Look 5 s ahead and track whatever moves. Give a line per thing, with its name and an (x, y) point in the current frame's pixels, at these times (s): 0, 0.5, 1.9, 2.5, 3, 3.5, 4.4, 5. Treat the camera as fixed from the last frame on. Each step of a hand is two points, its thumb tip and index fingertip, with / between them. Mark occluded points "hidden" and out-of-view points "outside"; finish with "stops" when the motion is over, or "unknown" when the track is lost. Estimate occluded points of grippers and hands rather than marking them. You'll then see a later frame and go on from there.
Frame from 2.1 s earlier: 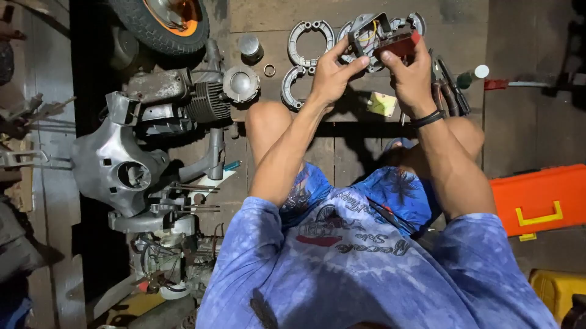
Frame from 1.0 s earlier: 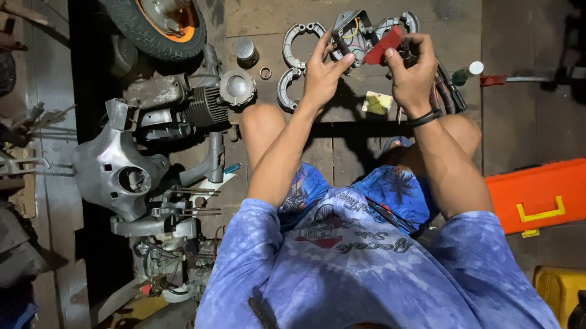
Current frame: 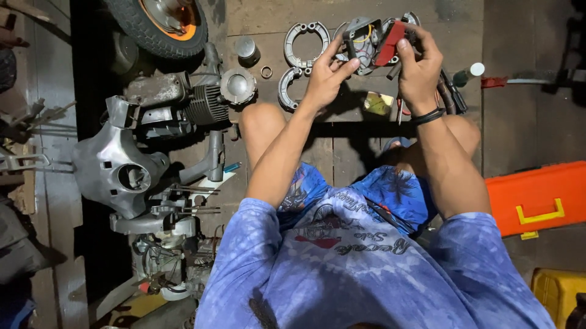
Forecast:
metal junction box with wires and red flap: (363, 43) (359, 37) (357, 37) (357, 41) (358, 48) (355, 54) stops
left hand: (355, 65)/(345, 33) (352, 60)/(334, 25) (356, 61)/(333, 23) (354, 62)/(337, 24) (347, 61)/(339, 25) (346, 58)/(342, 32) (349, 60)/(347, 35) (350, 59)/(344, 29)
right hand: (401, 42)/(403, 25) (395, 52)/(406, 18) (389, 53)/(399, 30) (385, 58)/(395, 41) (381, 59)/(396, 45) (384, 60)/(396, 44) (384, 67)/(397, 49) (380, 65)/(387, 49)

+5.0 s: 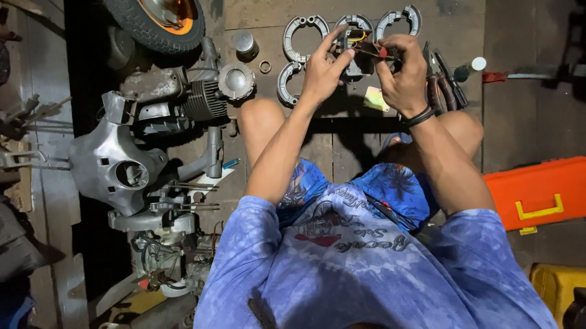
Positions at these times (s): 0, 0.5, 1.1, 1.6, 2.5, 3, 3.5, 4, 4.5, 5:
metal junction box with wires and red flap: (355, 51) (351, 53) (354, 52) (350, 49) (348, 51) (352, 55) (350, 52) (342, 48) (346, 48) (339, 43)
dark metal tubular tool: (396, 57) (394, 57) (393, 57) hidden hidden hidden (394, 45) (402, 43) (402, 42) (407, 39)
left hand: (350, 55)/(343, 24) (348, 56)/(344, 28) (346, 58)/(345, 27) (351, 59)/(345, 27) (351, 58)/(344, 30) (356, 62)/(351, 32) (355, 59)/(345, 29) (345, 52)/(334, 26) (347, 56)/(338, 27) (331, 51)/(319, 26)
right hand: (380, 60)/(387, 44) (373, 69)/(371, 55) (373, 58)/(383, 47) (389, 44)/(386, 28) (390, 47)/(383, 44) (383, 53)/(379, 48) (379, 51)/(375, 42) (384, 48)/(389, 28) (388, 45)/(388, 29) (414, 22)/(415, 4)

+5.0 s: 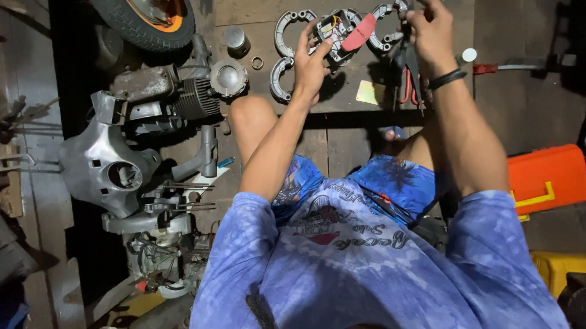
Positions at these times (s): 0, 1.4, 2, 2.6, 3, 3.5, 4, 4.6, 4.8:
metal junction box with wires and red flap: (336, 37) (306, 36) (308, 42) (311, 46) (314, 45) (316, 45) (315, 45) (315, 46) (323, 52)
dark metal tubular tool: (406, 32) (401, 57) (401, 57) hidden hidden hidden hidden hidden hidden
small black rubber grommet: hidden (346, 65) (356, 48) (370, 24) (363, 29) (361, 28) (356, 32) (359, 39) hidden
left hand: (329, 44)/(316, 19) (303, 46)/(286, 23) (308, 52)/(292, 26) (304, 53)/(296, 28) (308, 50)/(299, 24) (312, 50)/(302, 26) (311, 49)/(302, 25) (316, 51)/(304, 26) (317, 53)/(309, 33)
right hand: (412, 15)/outside (355, 66)/(347, 53) (348, 69)/(346, 63) (371, 28)/(372, 17) (367, 34)/(366, 19) (360, 36)/(361, 23) (359, 40)/(357, 24) (357, 48)/(363, 31) (354, 52)/(363, 35)

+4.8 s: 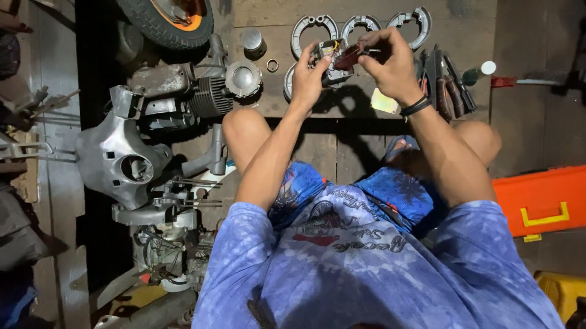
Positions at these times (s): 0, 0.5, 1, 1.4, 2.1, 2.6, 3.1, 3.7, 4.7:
metal junction box with wires and red flap: (332, 59) (333, 51) (328, 48) (332, 47) (331, 49) (332, 47) (334, 49) (328, 46) (334, 49)
left hand: (326, 61)/(319, 41) (329, 69)/(319, 35) (329, 66)/(313, 34) (334, 67)/(317, 34) (336, 67)/(320, 37) (334, 64)/(317, 34) (335, 67)/(321, 36) (332, 62)/(315, 33) (327, 64)/(320, 29)
right hand: (363, 61)/(372, 45) (351, 63)/(358, 44) (365, 47)/(373, 34) (376, 36)/(376, 40) (370, 43)/(367, 47) (354, 58)/(352, 42) (349, 64)/(350, 52) (357, 61)/(351, 46) (360, 76)/(351, 58)

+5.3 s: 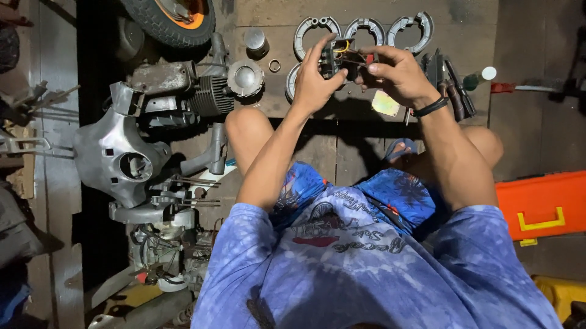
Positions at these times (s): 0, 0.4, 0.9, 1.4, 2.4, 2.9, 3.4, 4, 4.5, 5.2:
metal junction box with wires and red flap: (341, 58) (339, 57) (342, 57) (343, 60) (345, 66) (347, 70) (343, 65) stops
small black rubber grommet: hidden hidden hidden hidden hidden (379, 44) (375, 59) (360, 70) (358, 66) (357, 66)
left hand: (343, 75)/(332, 35) (338, 71)/(330, 35) (338, 73)/(331, 38) (339, 75)/(336, 40) (343, 77)/(342, 46) (352, 85)/(347, 51) (349, 78)/(339, 46) (347, 76)/(339, 45) (346, 75)/(337, 45) (343, 73)/(339, 45)
right hand: (371, 69)/(361, 50) (358, 79)/(351, 58) (359, 81)/(354, 65) (357, 79)/(364, 54) (371, 64)/(378, 43) (379, 49)/(383, 32) (367, 69)/(378, 49) (343, 80)/(371, 67) (361, 72)/(368, 56) (353, 75)/(367, 52)

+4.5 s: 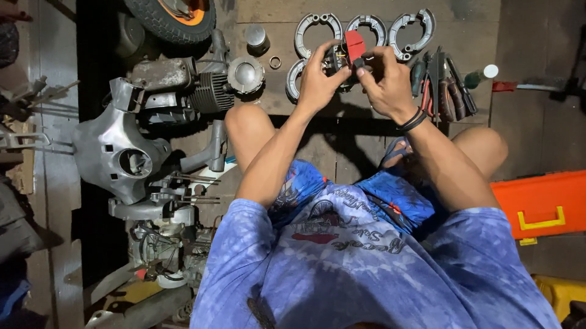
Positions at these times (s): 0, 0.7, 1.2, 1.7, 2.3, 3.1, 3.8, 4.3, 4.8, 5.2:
small black rubber grommet: (359, 64) (357, 64) (360, 80) (358, 78) (356, 79) (353, 82) (352, 83) (351, 83) hidden hidden
right hand: (362, 69)/(369, 53) (354, 73)/(368, 49) (360, 85)/(368, 27) (353, 84)/(362, 46) (354, 86)/(369, 46) (364, 85)/(376, 53) (360, 85)/(372, 58) (357, 85)/(373, 59) (356, 72)/(369, 55) (357, 73)/(367, 56)

